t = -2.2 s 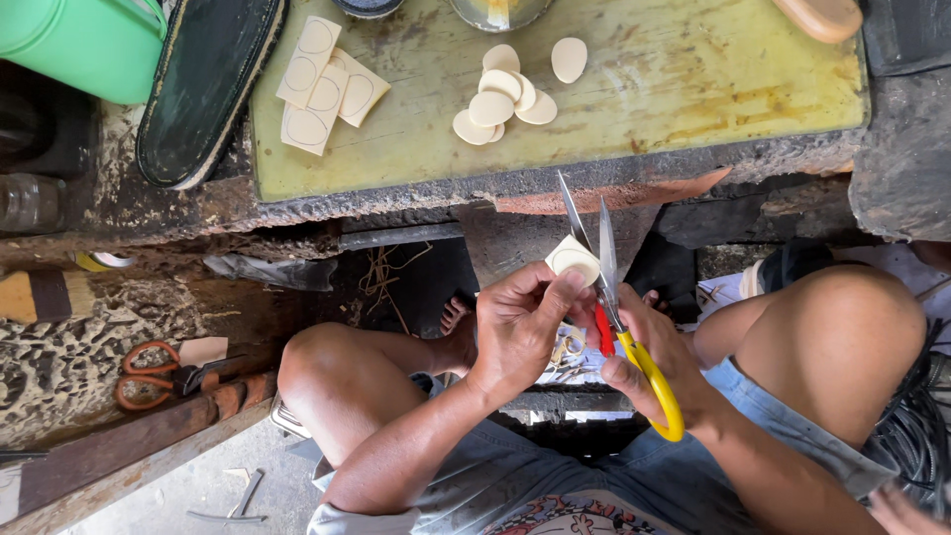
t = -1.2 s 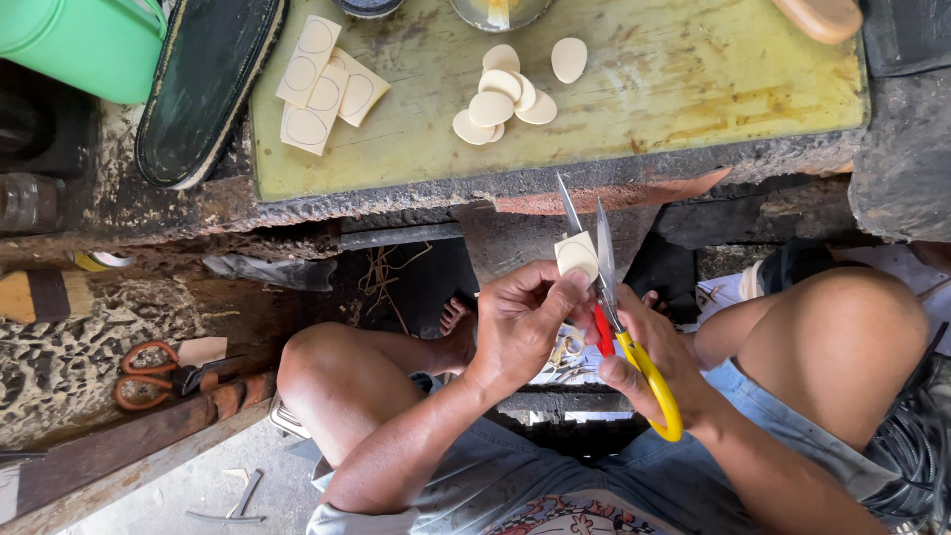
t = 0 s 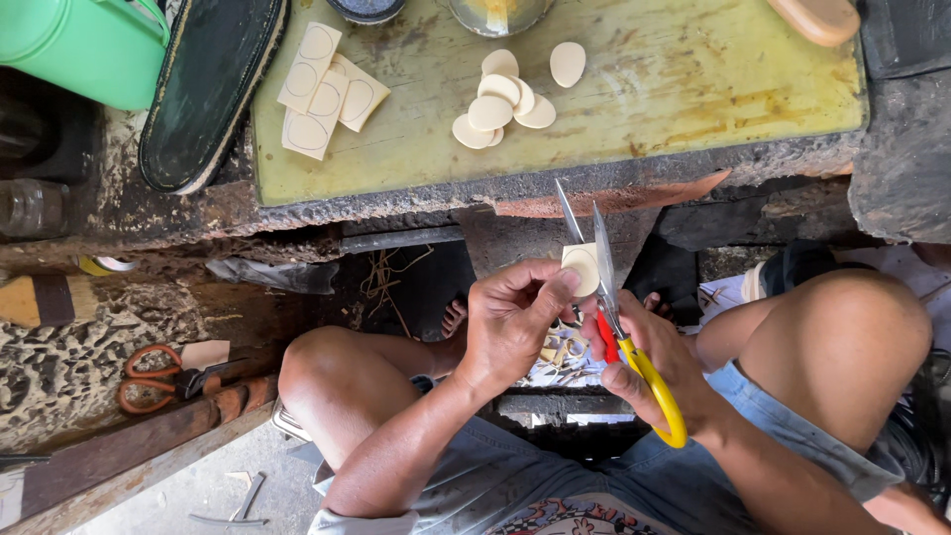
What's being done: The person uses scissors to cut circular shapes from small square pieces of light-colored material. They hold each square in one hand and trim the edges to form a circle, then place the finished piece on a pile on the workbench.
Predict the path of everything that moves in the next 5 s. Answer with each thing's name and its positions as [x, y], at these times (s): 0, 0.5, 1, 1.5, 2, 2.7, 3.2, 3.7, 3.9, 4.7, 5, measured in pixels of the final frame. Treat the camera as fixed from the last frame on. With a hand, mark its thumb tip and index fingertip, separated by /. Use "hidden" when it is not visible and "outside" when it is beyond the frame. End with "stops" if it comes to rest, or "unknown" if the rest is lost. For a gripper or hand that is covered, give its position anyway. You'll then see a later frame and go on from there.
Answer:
cream piece trimmed to an oval: [581, 267] [573, 274] [577, 277] [573, 281] [582, 280] [581, 272] [580, 276] [574, 273] [569, 274] [560, 279] [555, 282]
left hand: [572, 277]/[576, 282] [569, 278]/[569, 286] [573, 279]/[578, 282] [572, 283]/[573, 287] [593, 289]/[595, 296] [603, 291]/[602, 285] [592, 288]/[593, 294] [574, 281]/[577, 288] [571, 280]/[570, 285] [561, 280]/[558, 298] [559, 282]/[554, 300]
right hand: [612, 371]/[582, 327] [613, 373]/[584, 340] [606, 365]/[582, 330] [615, 376]/[585, 341] [604, 373]/[590, 326] [602, 367]/[596, 336] [593, 365]/[594, 293] [608, 376]/[594, 341] [605, 377]/[593, 341] [608, 380]/[582, 345] [607, 388]/[581, 350]

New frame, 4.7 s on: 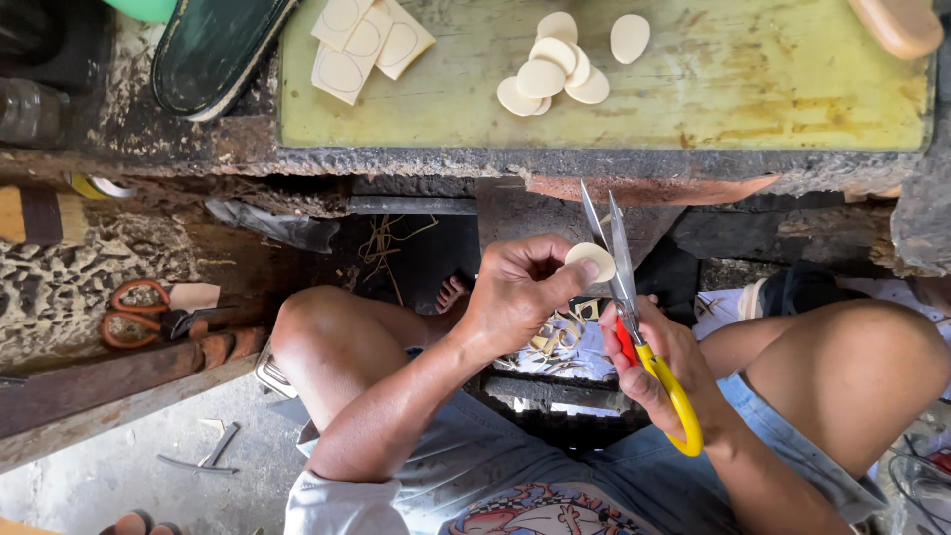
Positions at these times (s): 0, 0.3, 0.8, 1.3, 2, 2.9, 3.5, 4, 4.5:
scissors with red and yellow handles: [630, 321] [626, 325] [655, 327] [639, 334] [635, 330] [675, 291] [675, 271] [621, 278] [637, 286]
cream piece trimmed to an oval: [590, 263] [585, 264] [581, 261] [596, 278] [594, 276] [576, 157] [532, 65] stops
cream strip with yellowish back: [343, 13] [343, 13] [343, 13] [343, 13] [343, 13] [343, 13] [343, 13] [343, 13] [368, 63]
cream strip with two traced ovals: [349, 56] [349, 56] [349, 56] [349, 56] [349, 56] [349, 56] [349, 56] [345, 58] [303, 57]
left hand: [593, 263]/[586, 281] [591, 266]/[582, 283] [584, 263]/[576, 280] [599, 275]/[596, 291] [601, 277]/[592, 290] [570, 189]/[570, 161] [428, 55]/[391, 49] [355, 79]/[322, 75] [404, 110]/[392, 97]
right hand: [632, 370]/[599, 334] [629, 378]/[597, 338] [667, 377]/[619, 328] [646, 396]/[596, 323] [635, 394]/[606, 341] [684, 343]/[629, 291] [675, 304]/[637, 272] [612, 309]/[588, 283] [631, 327]/[605, 265]

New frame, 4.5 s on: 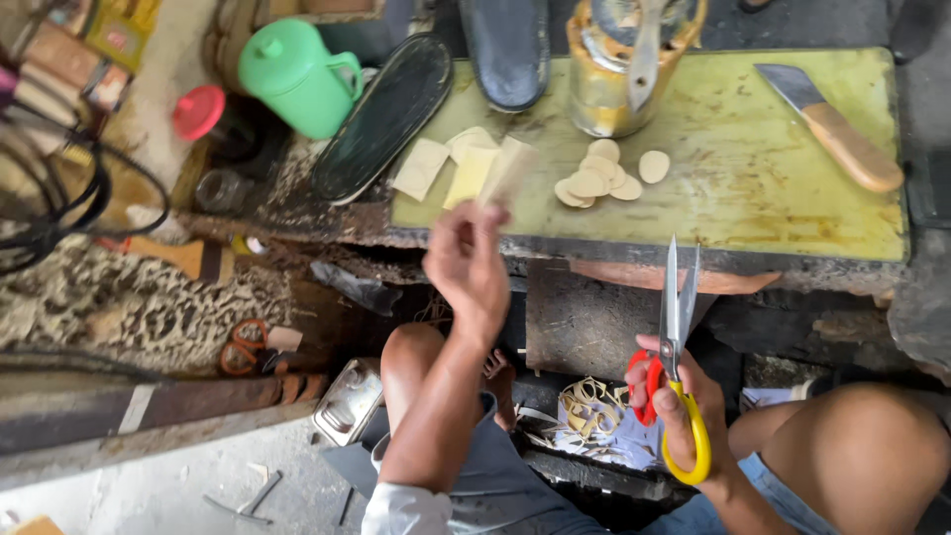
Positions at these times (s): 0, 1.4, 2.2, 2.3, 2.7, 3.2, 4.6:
scissors with red and yellow handles: [670, 358] [711, 336] [665, 437] [654, 438] [663, 433] [671, 426] [660, 423]
cream piece with traced oval: [499, 186] [686, 263] [618, 305] [614, 313] [632, 341] [641, 358] [633, 359]
cream square with traced oval: [516, 156] [738, 246] [725, 253] stops
left hand: [496, 211]/[488, 203] [691, 264]/[684, 250] [618, 321]/[614, 307] [611, 326]/[606, 312] [617, 341]/[622, 340] [650, 372]/[648, 368] [634, 360]/[607, 396]
right hand: [664, 391]/[643, 340] [696, 353]/[683, 341] [655, 437]/[649, 408] [647, 448]/[641, 419] [621, 476]/[650, 394] [637, 468]/[647, 417] [629, 466]/[637, 439]

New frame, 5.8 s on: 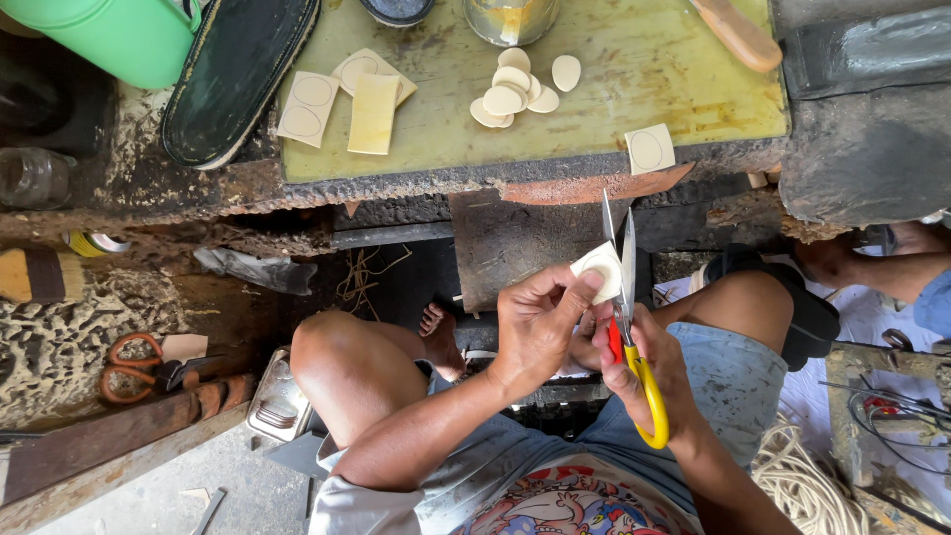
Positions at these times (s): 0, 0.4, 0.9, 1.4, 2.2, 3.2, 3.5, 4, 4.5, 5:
scissors with red and yellow handles: [626, 324] [627, 326] [628, 328] [636, 327] [644, 336] [643, 344] [649, 337] [644, 337] [641, 341] [635, 336]
cream piece with traced oval: [599, 273] [601, 281] [601, 283] [613, 290] [615, 289] [608, 300] [620, 287] [615, 294] [607, 298] [611, 285]
left hand: [596, 276]/[588, 303] [602, 283]/[594, 312] [598, 283]/[591, 296] [612, 292]/[615, 305] [618, 304]/[625, 294] [614, 301]/[604, 318] [612, 302]/[615, 287] [623, 300]/[623, 319] [618, 304]/[606, 317] [617, 297]/[619, 321]
right hand: [612, 374]/[601, 346] [620, 377]/[600, 341] [622, 381]/[601, 344] [629, 382]/[604, 334] [633, 387]/[619, 360] [643, 397]/[609, 354] [640, 386]/[616, 341] [639, 387]/[609, 327] [640, 393]/[610, 354] [623, 379]/[613, 364]

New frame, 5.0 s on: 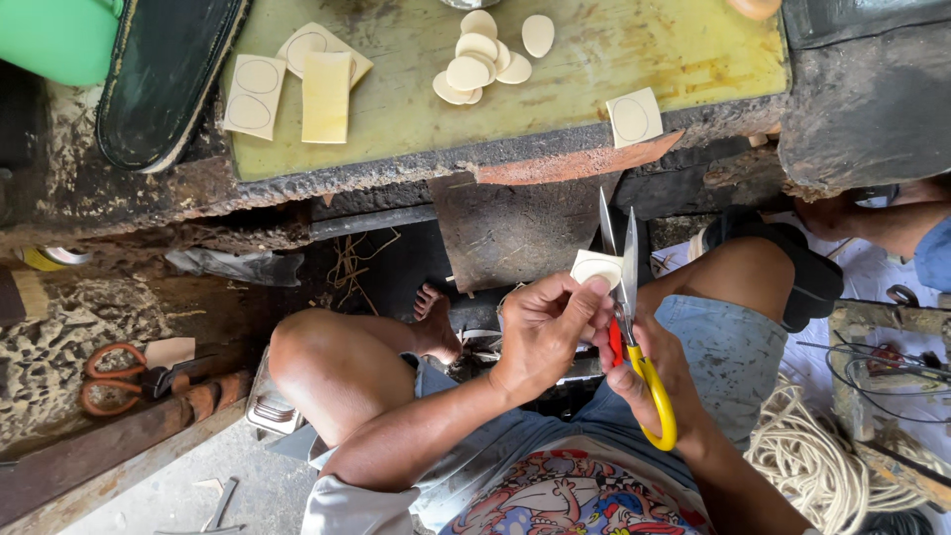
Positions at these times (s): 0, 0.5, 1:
left hand: [604, 286]/[608, 310] [605, 287]/[599, 315] [603, 289]/[588, 320]
right hand: [613, 373]/[604, 352] [627, 378]/[594, 326] [641, 386]/[605, 351]

